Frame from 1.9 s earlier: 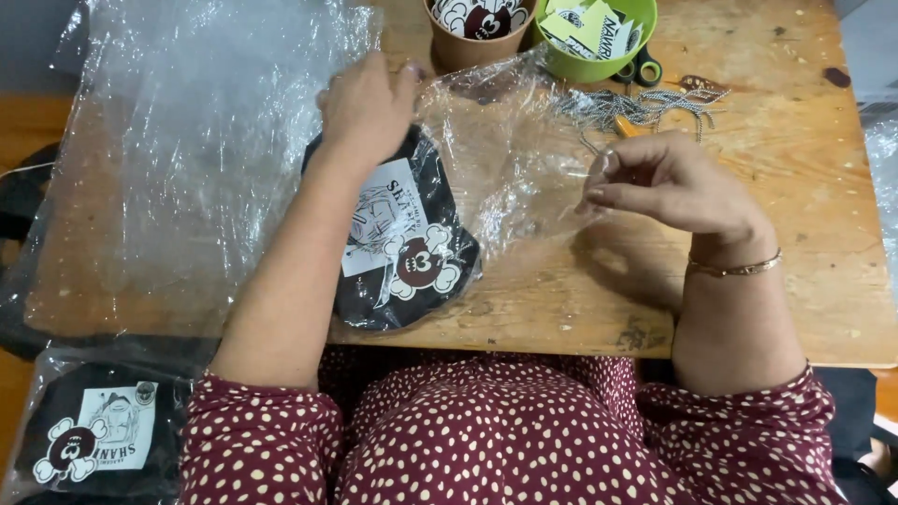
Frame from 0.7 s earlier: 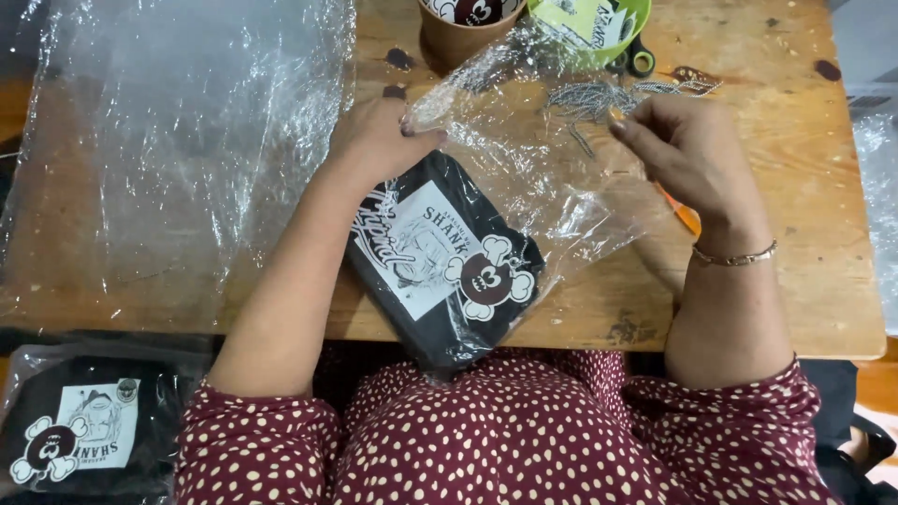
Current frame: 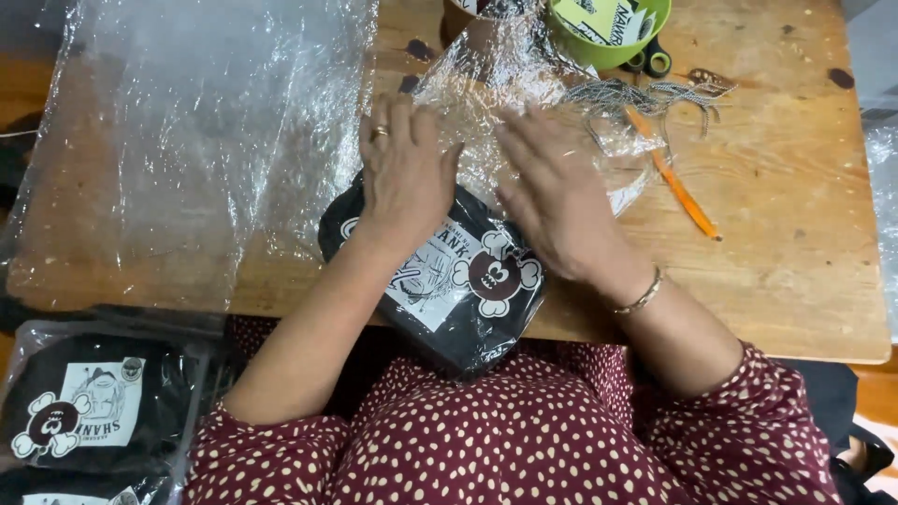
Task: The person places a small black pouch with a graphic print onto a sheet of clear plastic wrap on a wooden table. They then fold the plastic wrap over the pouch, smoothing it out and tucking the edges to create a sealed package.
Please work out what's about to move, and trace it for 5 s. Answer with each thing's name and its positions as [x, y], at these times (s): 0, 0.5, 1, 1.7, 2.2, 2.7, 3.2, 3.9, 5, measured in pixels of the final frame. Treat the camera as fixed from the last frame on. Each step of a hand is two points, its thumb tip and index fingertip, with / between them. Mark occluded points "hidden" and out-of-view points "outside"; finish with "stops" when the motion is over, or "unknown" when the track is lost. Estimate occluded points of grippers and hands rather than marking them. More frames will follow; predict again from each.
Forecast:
black pouch with graphic print: [432, 269] [435, 267] [433, 263] [430, 258] [432, 251] [442, 254] [427, 259] [417, 244] [422, 238]
clear plastic wrap: [477, 196] [479, 195] [475, 194] [481, 193] [481, 190] [488, 190] [489, 207] [487, 227] [491, 222]
left hand: [460, 149]/[437, 119] [480, 167]/[460, 133] [472, 178]/[460, 119] [471, 155]/[443, 129] [446, 105]/[398, 99] [422, 104]/[413, 102] [444, 100]/[436, 111] [480, 152]/[470, 87] [494, 161]/[480, 120]
right hand: [496, 182]/[492, 131] [502, 165]/[510, 123] [472, 206]/[458, 158] [509, 158]/[520, 104] [507, 155]/[530, 107] [629, 208]/[582, 192] [517, 275]/[522, 273] [498, 194]/[487, 144] [480, 170]/[491, 130]

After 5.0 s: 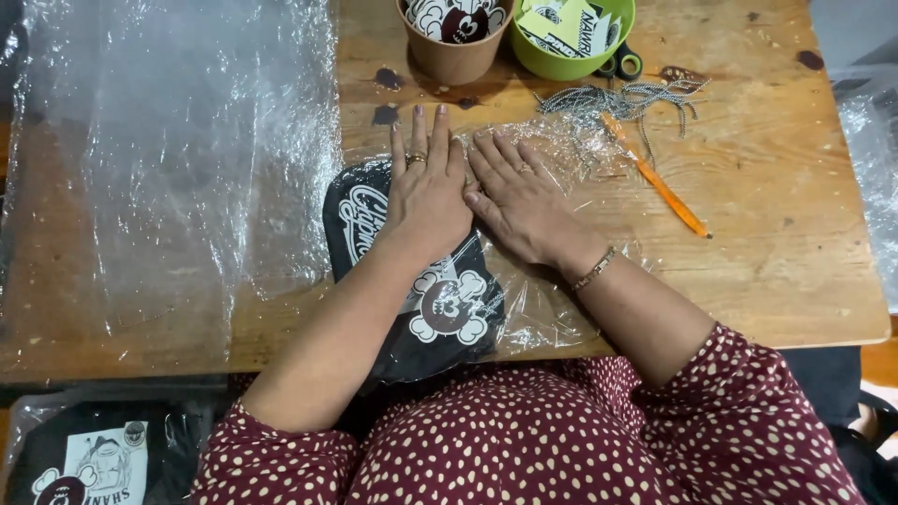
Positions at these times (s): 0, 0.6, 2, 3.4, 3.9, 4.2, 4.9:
left hand: [477, 185]/[457, 144] [481, 182]/[477, 145] stops
right hand: [463, 199]/[470, 153] [489, 183]/[499, 136] [510, 184]/[543, 141] [519, 175]/[539, 146] [473, 199]/[492, 153] [507, 178]/[534, 143] [484, 183]/[502, 141]

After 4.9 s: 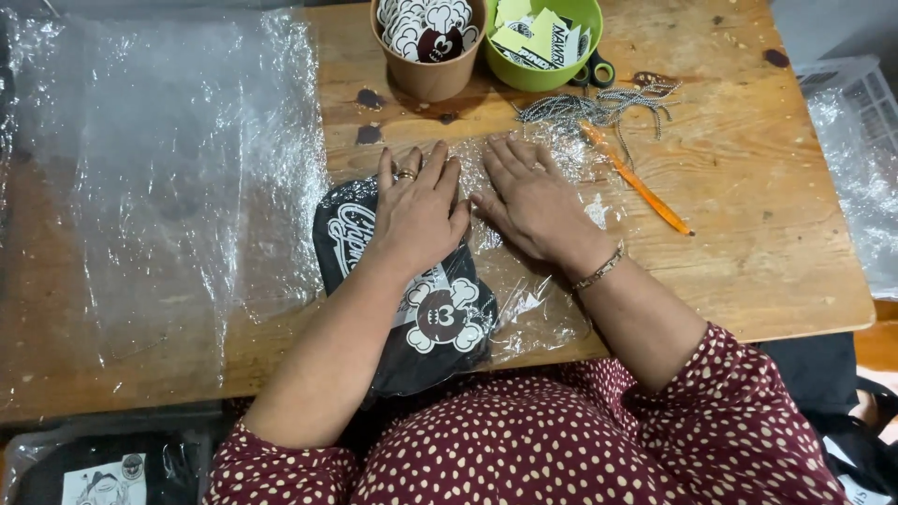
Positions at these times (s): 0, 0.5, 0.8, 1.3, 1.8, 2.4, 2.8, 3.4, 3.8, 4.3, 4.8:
black pouch with graphic print: [407, 285] [406, 285] [406, 284] [408, 285] [406, 285] [406, 285] [407, 285] [406, 285] [407, 284] [388, 280] [384, 274]
clear plastic wrap: [477, 254] [474, 254] [475, 253] [475, 253] [477, 253] [474, 252] [474, 252] [474, 253] [476, 252] [462, 242] [462, 245]
left hand: [466, 205]/[457, 163] [465, 208]/[454, 164] [467, 203]/[457, 163] [464, 206]/[456, 161] [467, 203]/[455, 162] [465, 205]/[455, 161] [467, 203]/[455, 163] [467, 202]/[457, 163] [465, 201]/[454, 162] [441, 186]/[422, 137] [460, 211]/[441, 165]
right hand: [468, 195]/[483, 153] [449, 215]/[462, 168] [475, 195]/[488, 159] [461, 199]/[478, 152] [496, 176]/[507, 151] [459, 206]/[469, 163] [494, 171]/[514, 140] [493, 199]/[506, 154] [451, 238]/[466, 183] [476, 223]/[493, 181] [430, 315]/[450, 223]

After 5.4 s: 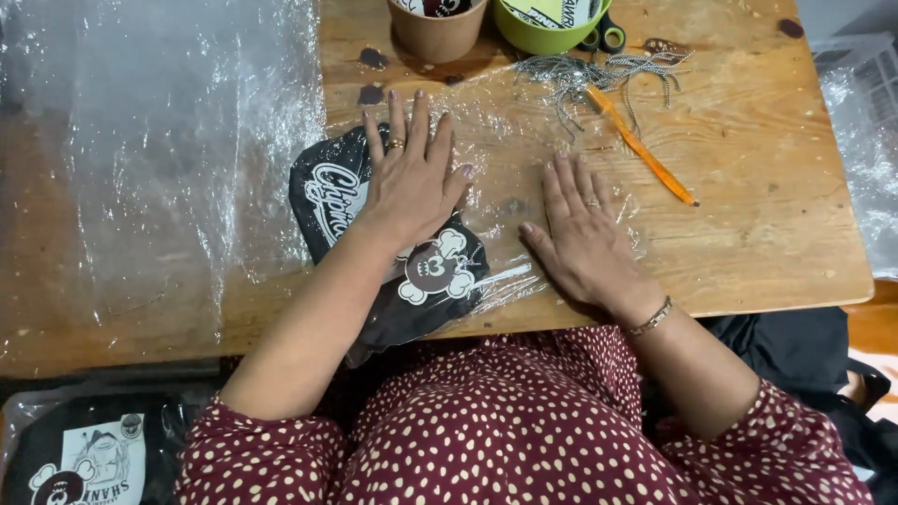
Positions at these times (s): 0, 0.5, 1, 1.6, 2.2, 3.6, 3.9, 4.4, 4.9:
left hand: [473, 170]/[452, 109] [498, 263]/[490, 245] [499, 263]/[489, 205] [502, 265]/[496, 202] [502, 265]/[494, 202] [505, 262]/[487, 192] [490, 261]/[490, 186] [504, 260]/[484, 195] [449, 145]/[439, 117]
right hand: [521, 223]/[547, 163] [509, 234]/[542, 174] [511, 237]/[545, 175] [503, 155]/[528, 109] [462, 164]/[479, 118] [516, 210]/[532, 161] [464, 258]/[486, 192] [532, 214]/[572, 165] [495, 252]/[523, 192]

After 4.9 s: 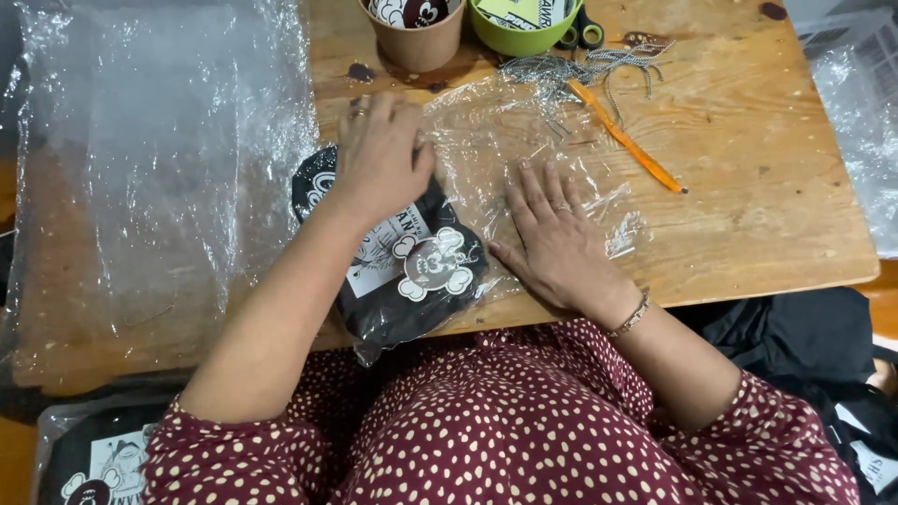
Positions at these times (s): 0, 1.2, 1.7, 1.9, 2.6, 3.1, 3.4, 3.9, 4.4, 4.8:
black pouch with graphic print: [390, 241] [452, 227] [471, 246] [477, 243] [490, 240] [483, 231] [481, 234] [469, 250] stops
clear plastic wrap: [467, 208] [464, 177] [482, 177] [487, 172] [491, 187] [486, 193] [484, 197] [472, 211] stops
left hand: [431, 148]/[421, 123] [376, 125]/[370, 124] [343, 144]/[359, 149] [349, 137]/[365, 152] [406, 156]/[399, 161] [376, 135]/[377, 138] [365, 144]/[365, 155] [350, 141]/[360, 169] [343, 142]/[353, 153] [350, 135]/[356, 165]
right hand: [480, 248]/[508, 189] [585, 175]/[565, 180] [612, 152]/[605, 179] [625, 138]/[609, 164] [629, 139]/[605, 154] [613, 135]/[627, 121] [614, 136]/[659, 126] [598, 154]/[586, 142] [641, 180]/[599, 123] [564, 170]/[570, 127]

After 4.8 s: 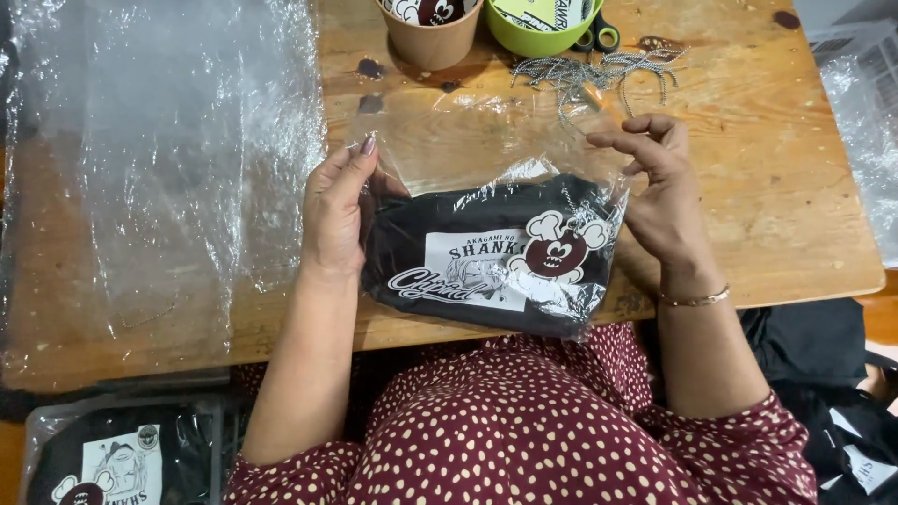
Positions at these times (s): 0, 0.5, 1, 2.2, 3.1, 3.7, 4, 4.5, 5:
black pouch with graphic print: [485, 258] [484, 251] [488, 219] [499, 191] [474, 209] [475, 213] [479, 219] [476, 213] [472, 206]
clear plastic wrap: [491, 217] [484, 241] [485, 212] [492, 191] [467, 209] [468, 214] [472, 216] [471, 213] [468, 206]
left hand: [370, 142]/[374, 172] [331, 133]/[345, 163] [321, 130]/[334, 158] [400, 202]/[332, 121] [443, 261]/[406, 190] [469, 288]/[436, 184] [465, 299]/[418, 198] [473, 300]/[453, 223] [453, 195]/[428, 146]
right hand: [584, 181]/[592, 138] [571, 216]/[585, 193] [642, 207]/[549, 135] [594, 169]/[605, 152] [528, 232]/[565, 169] [510, 270]/[508, 264] [503, 289]/[506, 281] [510, 272]/[516, 269] [466, 212]/[471, 161]

